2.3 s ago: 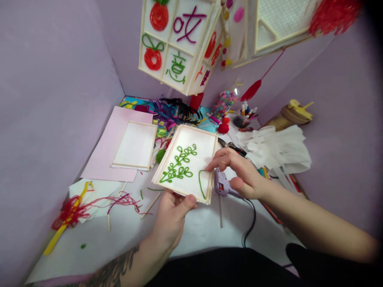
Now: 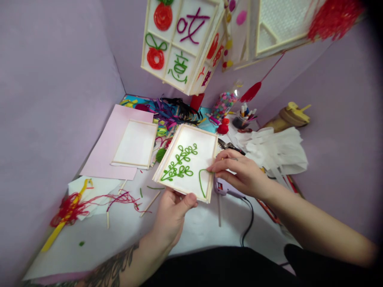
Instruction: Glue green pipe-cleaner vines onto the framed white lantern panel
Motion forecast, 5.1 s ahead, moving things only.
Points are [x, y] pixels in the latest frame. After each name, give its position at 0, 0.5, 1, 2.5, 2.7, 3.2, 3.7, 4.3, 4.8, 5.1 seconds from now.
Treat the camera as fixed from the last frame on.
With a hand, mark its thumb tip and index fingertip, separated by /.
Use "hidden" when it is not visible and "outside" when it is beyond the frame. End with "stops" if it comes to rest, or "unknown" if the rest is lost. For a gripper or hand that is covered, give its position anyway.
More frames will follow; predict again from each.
wood-framed white lantern panel: [187, 162] [187, 162] [186, 162] [186, 163] [186, 163] [185, 162] [200, 167] [210, 166] [204, 165] [201, 165]
short green yarn strand: [200, 177] [199, 177] [199, 177] [199, 178] [199, 179] [199, 178] [216, 182] [225, 181] [217, 182] [217, 182]
left hand: [197, 191]/[188, 181] [197, 191]/[188, 182] [197, 192]/[188, 181] [197, 192]/[189, 181] [198, 193]/[189, 182] [197, 193]/[188, 183] [223, 202]/[215, 195] [225, 263]/[223, 256] [219, 186]/[214, 183] [216, 184]/[211, 183]
right hand: [215, 173]/[211, 173] [214, 173]/[211, 174] [208, 174]/[207, 174] [211, 172]/[203, 169] [210, 174]/[209, 175] [226, 199]/[249, 214] [222, 215]/[212, 219] [225, 195]/[218, 230] [211, 198]/[203, 221] [203, 203]/[206, 225]

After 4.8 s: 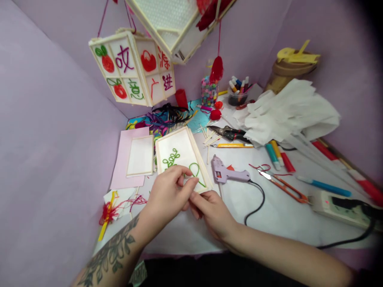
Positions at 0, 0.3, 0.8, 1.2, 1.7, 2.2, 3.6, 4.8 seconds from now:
left hand: [193, 178]/[191, 176] [191, 177]/[190, 177] [187, 175]/[187, 177] [189, 174]/[190, 178] [190, 174]/[189, 175] [187, 172]/[187, 173] [190, 170]/[188, 172] [189, 169]/[192, 169]

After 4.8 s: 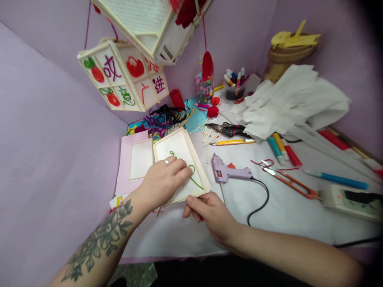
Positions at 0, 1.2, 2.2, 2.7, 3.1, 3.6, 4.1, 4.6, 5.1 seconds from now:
left hand: [185, 172]/[188, 172] [179, 168]/[185, 167] [185, 167]/[189, 170] [185, 166]/[191, 169] [181, 169]/[184, 166] [194, 192]/[191, 172] [194, 194]/[188, 171] [204, 197]/[195, 168] [205, 202]/[197, 174]
right hand: [185, 196]/[184, 218] [185, 195]/[186, 217] [185, 195]/[185, 218] [186, 195]/[186, 218] [186, 195]/[186, 219] [186, 192]/[188, 217] [186, 194]/[187, 216] [187, 196]/[196, 218] [187, 199]/[199, 218]

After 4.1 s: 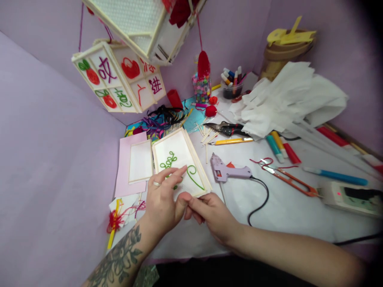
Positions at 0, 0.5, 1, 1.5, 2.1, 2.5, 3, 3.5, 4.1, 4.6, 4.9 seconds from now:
left hand: [193, 196]/[187, 172] [203, 198]/[193, 169] [204, 204]/[195, 175] [207, 228]/[197, 177] [199, 233]/[192, 183] [201, 221]/[191, 180] [196, 214]/[189, 174] [194, 204]/[189, 167] [191, 200]/[186, 169] [192, 205]/[187, 172] [194, 205]/[187, 168]
right hand: [185, 195]/[187, 217] [186, 198]/[196, 220] [186, 201]/[199, 220] [185, 196]/[192, 216] [184, 197]/[188, 215] [185, 197]/[193, 216] [185, 197]/[190, 219] [184, 196]/[186, 219] stops

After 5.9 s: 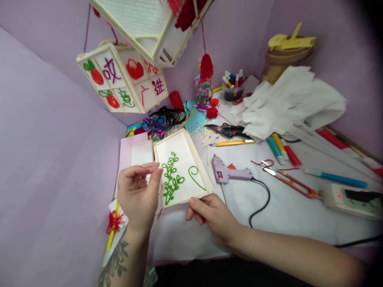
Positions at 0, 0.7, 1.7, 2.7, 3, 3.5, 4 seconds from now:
left hand: [160, 169]/[147, 172] [205, 207]/[191, 174] [192, 200]/[182, 168] [196, 185]/[193, 173] [195, 185]/[192, 171] [201, 192]/[193, 170] [200, 194]/[193, 172]

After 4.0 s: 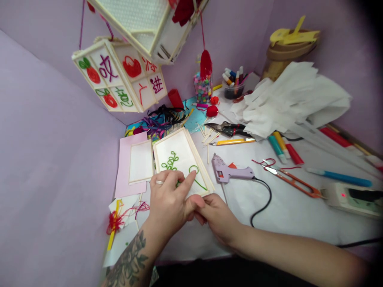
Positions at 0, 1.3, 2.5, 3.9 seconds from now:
wood-framed white lantern panel: [180, 163] [170, 181] [185, 187] [178, 172]
short green yarn strand: [195, 177] [191, 190] [207, 204] [196, 183]
green yarn ball: hidden [155, 173] [155, 173] [61, 189]
left hand: [201, 195]/[193, 172] [177, 217]/[161, 199] [174, 225]/[160, 204] [75, 185]/[68, 173]
right hand: [189, 196]/[190, 221] [184, 210]/[191, 216] [187, 150]/[184, 143] [170, 149]/[168, 142]

